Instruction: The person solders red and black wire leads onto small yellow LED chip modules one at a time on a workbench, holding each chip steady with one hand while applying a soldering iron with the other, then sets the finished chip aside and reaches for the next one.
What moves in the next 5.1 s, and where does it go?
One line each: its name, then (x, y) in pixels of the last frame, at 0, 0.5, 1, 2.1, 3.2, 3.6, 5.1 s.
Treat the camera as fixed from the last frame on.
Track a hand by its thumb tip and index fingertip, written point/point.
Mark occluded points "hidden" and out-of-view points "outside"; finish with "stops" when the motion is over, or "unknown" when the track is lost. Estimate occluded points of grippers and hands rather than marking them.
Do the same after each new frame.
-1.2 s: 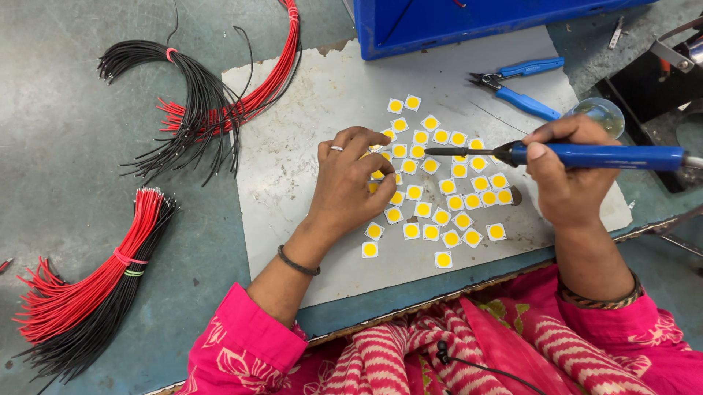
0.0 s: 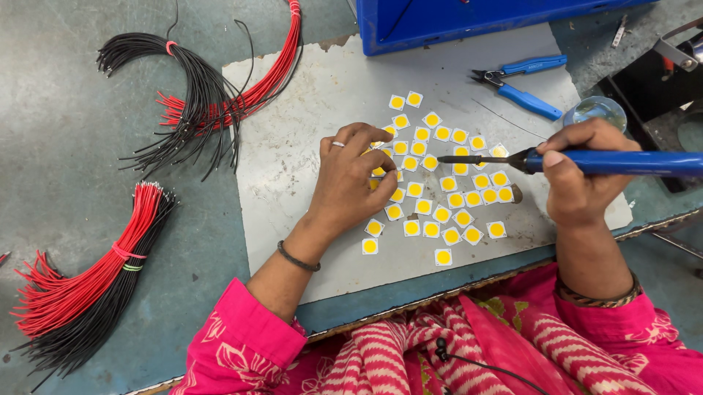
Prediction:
blue soldering iron: (576, 162) (569, 157) (529, 159) (521, 163) (528, 165) (541, 169) (558, 173)
left hand: (389, 177)/(386, 177) (391, 175)/(387, 174) (385, 176)/(382, 175) (380, 174)/(378, 175) (382, 171)/(379, 171) (397, 184)/(392, 182) (417, 186)/(414, 185)
right hand: (554, 153)/(552, 154) (547, 147)/(545, 149) (506, 153)/(510, 147) (499, 163)/(504, 152) (511, 160)/(513, 152) (524, 162)/(526, 161) (544, 164)/(543, 161)

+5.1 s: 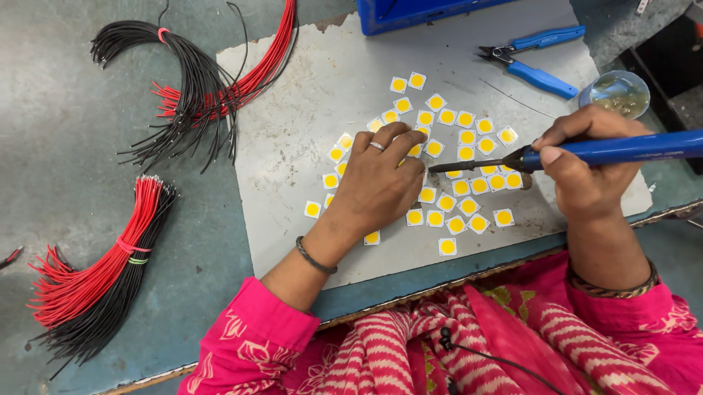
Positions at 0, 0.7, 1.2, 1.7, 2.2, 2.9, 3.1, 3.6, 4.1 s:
blue soldering iron: (565, 156) (562, 157) (562, 156) (560, 162) (564, 171) (553, 180) (550, 183) (543, 177) (547, 176)
left hand: (416, 174)/(412, 173) (399, 175)/(409, 164) (391, 167)/(401, 156) stops
right hand: (549, 147)/(549, 143) (542, 151)/(544, 142) (544, 149)/(547, 145) (540, 159)/(543, 150) (544, 168)/(549, 150) (536, 180)/(541, 165) (529, 180)/(534, 167) (526, 176)/(528, 161) (530, 173)/(530, 158)

